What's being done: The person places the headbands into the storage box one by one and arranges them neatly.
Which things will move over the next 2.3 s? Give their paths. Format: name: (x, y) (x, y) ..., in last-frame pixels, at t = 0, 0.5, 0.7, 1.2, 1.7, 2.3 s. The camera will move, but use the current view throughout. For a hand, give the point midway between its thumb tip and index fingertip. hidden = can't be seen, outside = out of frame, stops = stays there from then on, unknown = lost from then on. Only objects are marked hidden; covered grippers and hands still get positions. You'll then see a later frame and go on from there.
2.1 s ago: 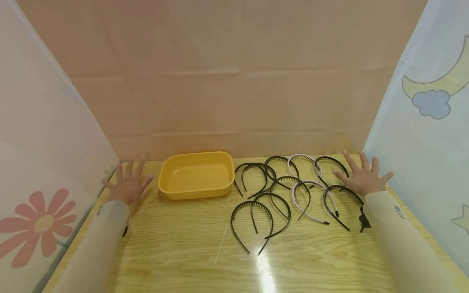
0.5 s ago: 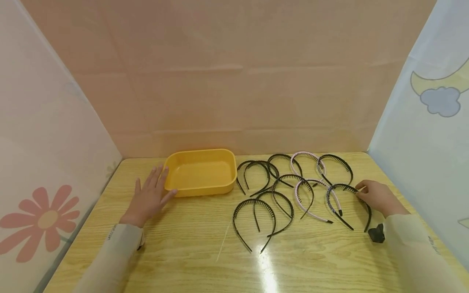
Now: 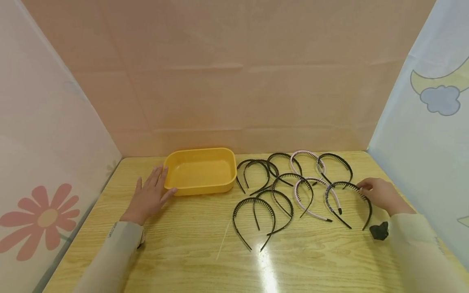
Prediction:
black toothed headband: (347, 184) (352, 175) (352, 170) (343, 160) (324, 150) (299, 142)
right hand: (368, 190) (373, 183) (376, 178) (365, 171) (343, 165) (318, 159)

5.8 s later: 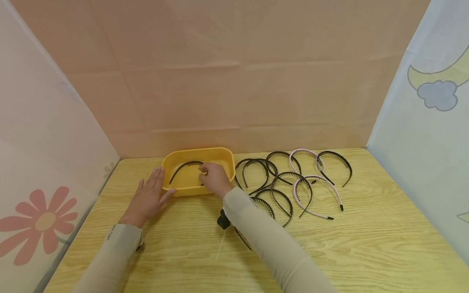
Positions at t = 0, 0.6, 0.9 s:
right hand: (201, 172) (209, 174) (230, 174)

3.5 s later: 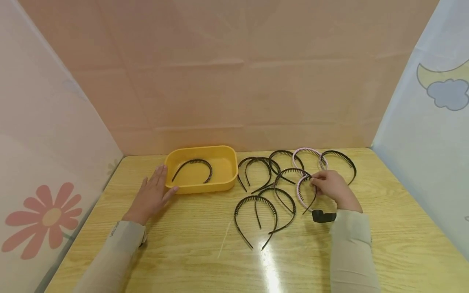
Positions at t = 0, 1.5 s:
black toothed headband: (297, 169) (265, 139)
right hand: (316, 181) (283, 160)

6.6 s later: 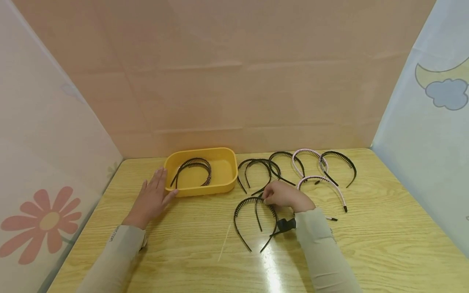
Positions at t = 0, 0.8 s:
black toothed headband: (254, 199) (250, 188)
right hand: (268, 203) (265, 194)

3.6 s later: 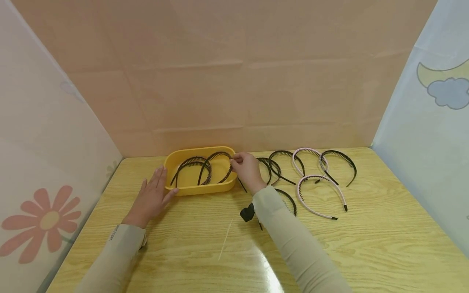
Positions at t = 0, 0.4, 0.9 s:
right hand: (233, 160) (231, 162) (245, 167)

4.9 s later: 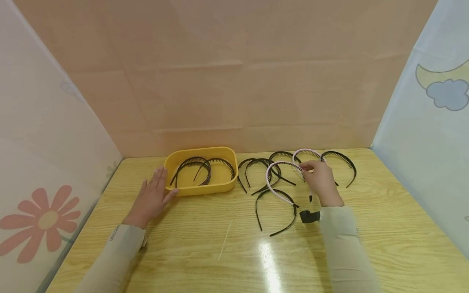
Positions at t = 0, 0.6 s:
pink toothed headband: (282, 163) (255, 158)
right hand: (307, 169) (281, 164)

